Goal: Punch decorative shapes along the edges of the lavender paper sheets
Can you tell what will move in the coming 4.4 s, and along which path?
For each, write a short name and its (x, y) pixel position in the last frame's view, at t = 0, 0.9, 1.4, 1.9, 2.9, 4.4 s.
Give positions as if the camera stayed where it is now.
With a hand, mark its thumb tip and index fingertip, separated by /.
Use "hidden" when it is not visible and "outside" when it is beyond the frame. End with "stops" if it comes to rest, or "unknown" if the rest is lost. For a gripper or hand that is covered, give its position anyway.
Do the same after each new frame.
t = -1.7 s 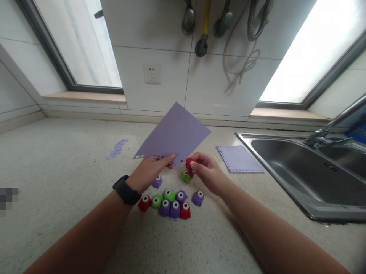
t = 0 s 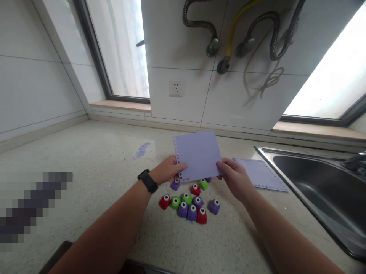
lavender paper sheet: (198, 155) (202, 153) (208, 149) stops
left hand: (189, 167)/(186, 172) (189, 168)/(185, 174) (191, 169)/(190, 177) stops
right hand: (218, 162)/(216, 168) (221, 161)/(221, 165) (225, 159)/(224, 163) stops

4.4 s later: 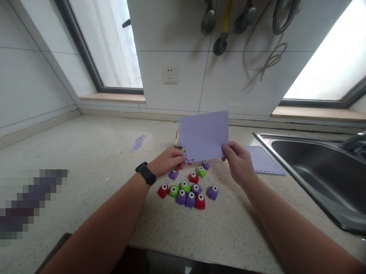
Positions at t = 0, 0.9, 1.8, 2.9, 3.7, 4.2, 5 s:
lavender paper sheet: (205, 136) (201, 140) (199, 142) (186, 130) (189, 129) (189, 129) (196, 135)
green craft punch: (201, 172) (201, 172) (201, 172) (203, 168) (202, 156) (203, 156) (201, 161)
left hand: (187, 160)/(189, 166) (187, 160)/(187, 166) (189, 160)/(191, 166) (188, 149)/(187, 157) (191, 151)/(189, 160) (191, 152)/(188, 162) (195, 158)/(197, 166)
right hand: (222, 146)/(222, 150) (220, 147)/(219, 151) (218, 148)/(217, 153) (203, 173)/(200, 165) (206, 155)/(205, 154) (203, 157)/(202, 154) (201, 159)/(198, 161)

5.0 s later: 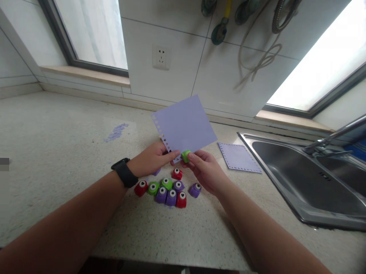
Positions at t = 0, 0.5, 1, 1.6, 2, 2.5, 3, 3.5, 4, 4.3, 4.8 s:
left hand: (181, 153)/(182, 161) (181, 153)/(179, 164) (182, 153)/(185, 159) (183, 153)/(188, 157) stops

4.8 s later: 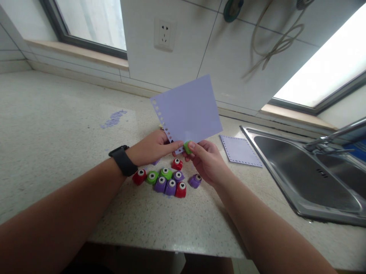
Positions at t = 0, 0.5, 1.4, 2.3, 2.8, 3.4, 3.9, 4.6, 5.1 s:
lavender paper sheet: (187, 112) (187, 112) (177, 109) (180, 111) (182, 123) (185, 127) (188, 128) (157, 95) (157, 103)
green craft punch: (188, 147) (187, 147) (199, 141) (189, 167) (192, 169) stops
purple craft punch: hidden hidden (188, 150) (188, 150) (188, 150) (188, 150) (188, 150) (187, 149) (186, 160)
left hand: (185, 144)/(190, 148) (184, 144)/(189, 149) (179, 137)/(177, 145) (170, 132)/(169, 145) (168, 134)/(168, 146) (168, 139)/(174, 142) (172, 141)/(174, 143) (159, 115)/(159, 119) unknown
right hand: (187, 143)/(186, 151) (187, 143)/(185, 150) (203, 135)/(196, 139) (187, 162)/(185, 162) (201, 146)/(197, 148) (208, 138)/(202, 141) (206, 135)/(203, 137) (191, 145)/(186, 140) (195, 143)/(185, 142)

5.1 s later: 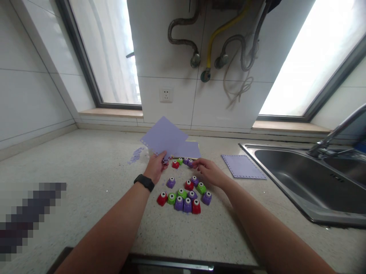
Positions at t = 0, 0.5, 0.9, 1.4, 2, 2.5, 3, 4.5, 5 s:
lavender paper sheet: (168, 141) (168, 145) (169, 147) (167, 150) (167, 155) (163, 159) (162, 159) (177, 153) (176, 154)
purple craft punch: (186, 161) (185, 162) (185, 164) (201, 151) (211, 152) (210, 159) (209, 159) (194, 165) (191, 167)
right hand: (200, 166)/(192, 166) (186, 165)/(188, 162) (186, 168)/(187, 163) (198, 157)/(199, 150) (207, 162)/(212, 150) (204, 172)/(215, 158) (203, 172)/(213, 158) (193, 166)/(192, 170) (191, 167)/(190, 172)

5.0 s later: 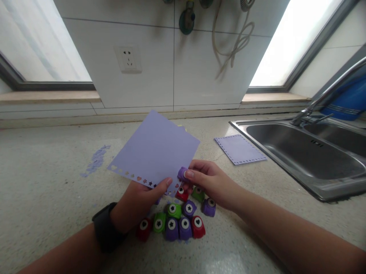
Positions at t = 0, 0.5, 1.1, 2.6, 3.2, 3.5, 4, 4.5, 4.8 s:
lavender paper sheet: (156, 152) (155, 153) (150, 149) stops

